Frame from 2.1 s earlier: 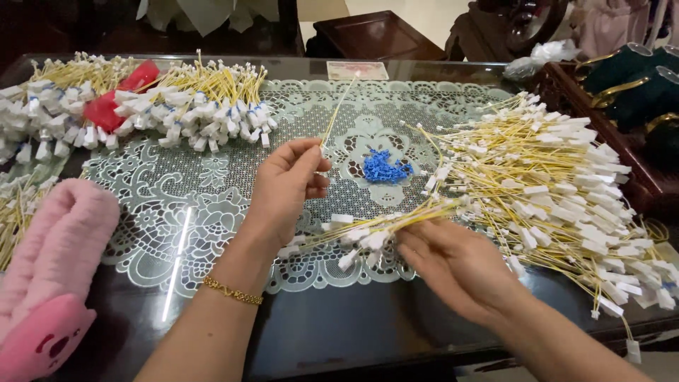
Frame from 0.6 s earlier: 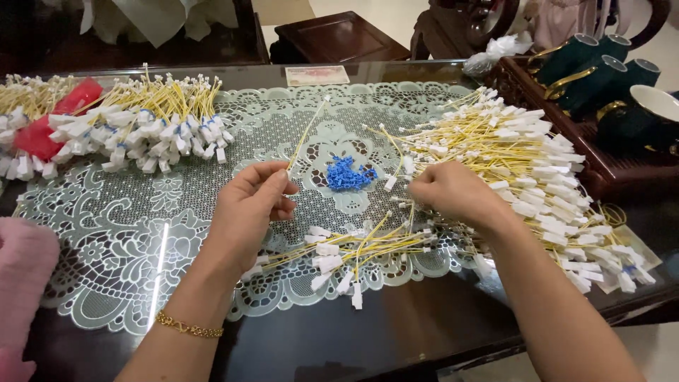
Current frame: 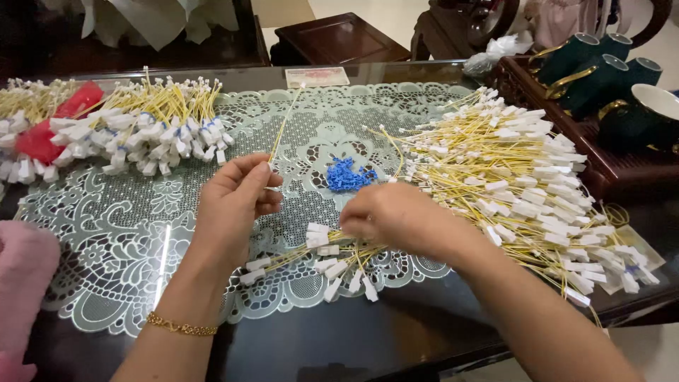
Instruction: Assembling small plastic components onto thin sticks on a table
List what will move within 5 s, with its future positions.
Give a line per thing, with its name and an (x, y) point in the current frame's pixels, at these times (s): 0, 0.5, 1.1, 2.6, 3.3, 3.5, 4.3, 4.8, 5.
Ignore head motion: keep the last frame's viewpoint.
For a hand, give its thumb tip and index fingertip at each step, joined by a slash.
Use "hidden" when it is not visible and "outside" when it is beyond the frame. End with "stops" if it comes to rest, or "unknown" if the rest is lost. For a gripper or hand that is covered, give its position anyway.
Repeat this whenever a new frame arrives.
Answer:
yellow wire with white connectors: (282, 127) (287, 130) (290, 139) (323, 130) (324, 134) (328, 140) (336, 143) (340, 134) (340, 136)
yellow wire with white connectors: (399, 153) (396, 158) (382, 157) (390, 184) hidden hidden hidden hidden hidden
tiny blue plastic clip: hidden hidden hidden hidden hidden (369, 174) (357, 153) (334, 154) (330, 161)
left hand: (263, 167)/(269, 161) (268, 169)/(274, 164) (268, 170)/(277, 164) (285, 157)/(295, 153) (284, 157)/(295, 154) (289, 161)/(299, 156) (303, 169)/(308, 156) (317, 171)/(317, 160) (319, 173)/(319, 163)
right hand: (351, 215)/(347, 213) (395, 184)/(395, 181) (393, 163)/(385, 164) (385, 168)/(407, 181) (375, 177)/(376, 177) (370, 179)/(383, 180) (362, 155)/(354, 147) (336, 158)/(336, 148) (329, 167)/(331, 151)

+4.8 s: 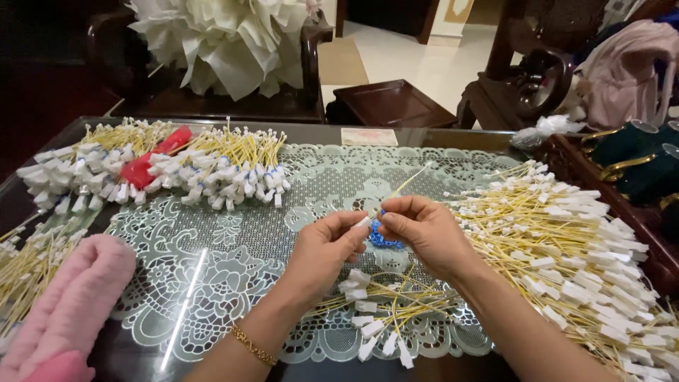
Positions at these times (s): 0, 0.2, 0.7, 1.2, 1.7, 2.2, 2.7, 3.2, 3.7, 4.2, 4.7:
yellow wire with white connectors: (390, 195) (392, 198) (389, 200) (396, 205) (391, 222) (371, 231) (372, 230) (373, 231) (372, 226) stops
tiny blue plastic clip: (382, 212) (379, 219) (376, 221) (379, 221) (377, 231) (371, 231) (366, 232) (366, 228) stops
left hand: (367, 228)/(367, 217) (368, 230)/(368, 219) (362, 227)/(367, 217) (364, 229)/(369, 221) (366, 230)/(371, 226) (365, 228)/(359, 225) (366, 230)/(361, 226) (363, 231)/(361, 225) (352, 223)/(363, 218) stops
right hand: (384, 216)/(385, 207) (377, 225)/(380, 210) (384, 223)/(378, 213) (380, 224)/(385, 217) (373, 237)/(375, 207) (367, 233)/(363, 212) (368, 235)/(365, 213) (368, 229)/(368, 224) (370, 234)/(365, 232) (371, 233)/(366, 236) (377, 231)/(374, 220)

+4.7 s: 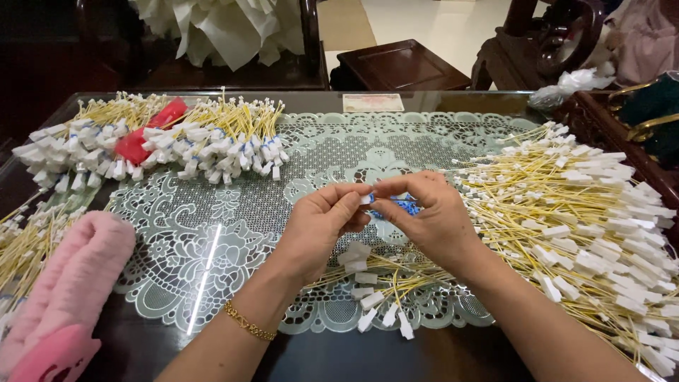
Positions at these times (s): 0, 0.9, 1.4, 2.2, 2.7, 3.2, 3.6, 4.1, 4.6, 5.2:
yellow wire with white connectors: (376, 197) (367, 199) (305, 191) (211, 259) stops
yellow wire with white connectors: hidden hidden (324, 281) (324, 280) (343, 281) (387, 264) (369, 252) (349, 225) (392, 173) (407, 183)
tiny blue plastic clip: (371, 197) (315, 198) (279, 198) hidden hidden (201, 291) stops
tiny blue plastic clip: hidden hidden hidden hidden hidden hidden hidden (415, 207) (456, 152) (382, 200)
left hand: (356, 195)/(367, 189) (353, 193)/(358, 192) (273, 198)/(273, 189) (299, 299)/(299, 278) (305, 297)/(306, 275) (357, 259)/(358, 245) (352, 248)/(363, 231) (322, 226)/(323, 198) (355, 200)/(351, 186) (369, 214)/(368, 202)
right hand: (379, 203)/(375, 191) (383, 211)/(360, 197) (370, 223)/(366, 221) (406, 196)/(400, 192) (426, 201)/(420, 201) (417, 205)/(418, 206) (417, 209)/(416, 212) (415, 212)/(417, 216) (458, 159)/(452, 154) (382, 209)/(381, 196)

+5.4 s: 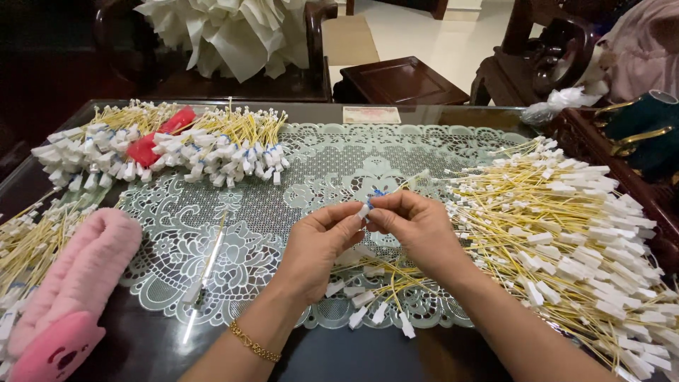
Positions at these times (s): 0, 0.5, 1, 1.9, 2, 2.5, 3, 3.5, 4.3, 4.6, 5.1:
yellow wire with white connectors: (393, 192) (391, 185) (389, 186) (353, 194) (308, 201) (219, 249) (215, 257) stops
yellow wire with white connectors: hidden hidden hidden hidden hidden (373, 259) (372, 240) (355, 191) (372, 205) (359, 190) (376, 201)
tiny blue plastic clip: (369, 204) (369, 202) (367, 203) (332, 198) (281, 206) (238, 246) (199, 282) stops
left hand: (360, 215)/(361, 204) (358, 213)/(361, 202) (355, 215)/(359, 203) (319, 211)/(319, 197) (275, 222)/(273, 208) (209, 294)/(209, 275) (363, 239)/(369, 223) (311, 201)/(312, 186) (325, 229)/(331, 208) (329, 216)/(331, 195) (346, 219)/(350, 201)
right hand: (369, 212)/(369, 202) (374, 205)/(371, 199) (372, 207)/(367, 200) (367, 215)/(358, 194) (369, 213)/(360, 195) (365, 233)/(365, 234) (374, 252)/(380, 252) (412, 198)/(407, 195) (397, 223)/(407, 230) (404, 204)/(402, 207) (404, 191)/(392, 190)

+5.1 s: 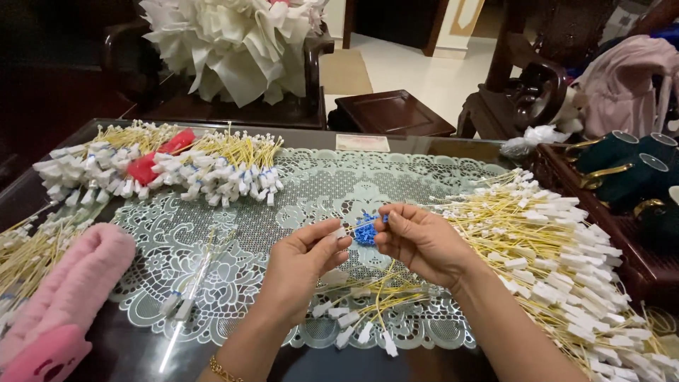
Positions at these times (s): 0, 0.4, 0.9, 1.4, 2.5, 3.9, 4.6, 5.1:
yellow wire with white connectors: (364, 224) (361, 227) (376, 215) (376, 220) (366, 213) (218, 252) stops
yellow wire with white connectors: hidden hidden hidden hidden hidden (356, 281) (360, 224) (358, 238)
tiny blue plastic clip: (385, 219) (378, 224) (356, 236) (349, 237) (348, 232) (206, 274) stops
left hand: (336, 240)/(340, 223) (335, 240)/(340, 227) (352, 248)/(351, 234) (341, 247)/(343, 232) (348, 245)/(347, 230) (326, 283)/(323, 257) (326, 236)/(330, 220) (319, 241)/(324, 227)
right hand: (391, 216)/(380, 215) (384, 222)/(373, 218) (358, 235)/(354, 230) (354, 240)/(347, 231) (356, 242)/(350, 227) (351, 271)/(353, 274) (405, 232)/(406, 231) (397, 229)/(399, 229)

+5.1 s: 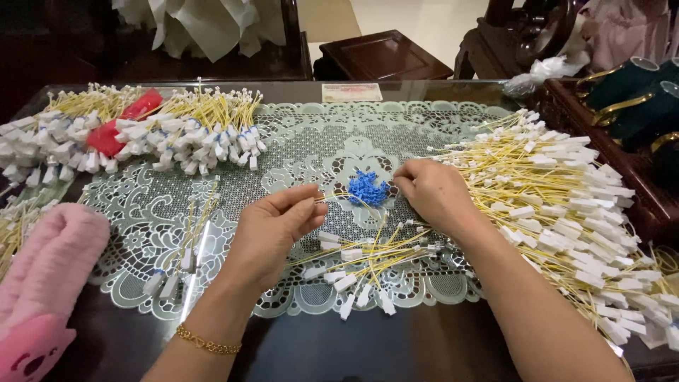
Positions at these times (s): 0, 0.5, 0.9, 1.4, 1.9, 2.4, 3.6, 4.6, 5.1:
yellow wire with white connectors: (350, 197) (344, 190) (345, 187) (348, 185) (344, 201) (340, 191) (340, 336) (187, 259) (195, 258)
tiny blue plastic clip: (394, 180) (369, 173) (354, 179) (361, 176) (346, 197) (343, 197) hidden hidden hidden
left hand: (307, 204)/(312, 188) (315, 208)/(323, 188) (330, 210)/(330, 187) (325, 206)/(328, 186) (344, 215)/(342, 195) (340, 216)/(334, 186) (333, 348)/(338, 330) (180, 263)/(175, 247) (187, 273)/(180, 252)
right hand: (393, 184)/(395, 184) (373, 184)/(370, 170) (359, 195)/(356, 182) (368, 185)/(365, 175) (345, 196)/(345, 188) (347, 194)/(342, 187) (351, 340)/(340, 323) (410, 217)/(402, 206) (396, 188)/(391, 181)

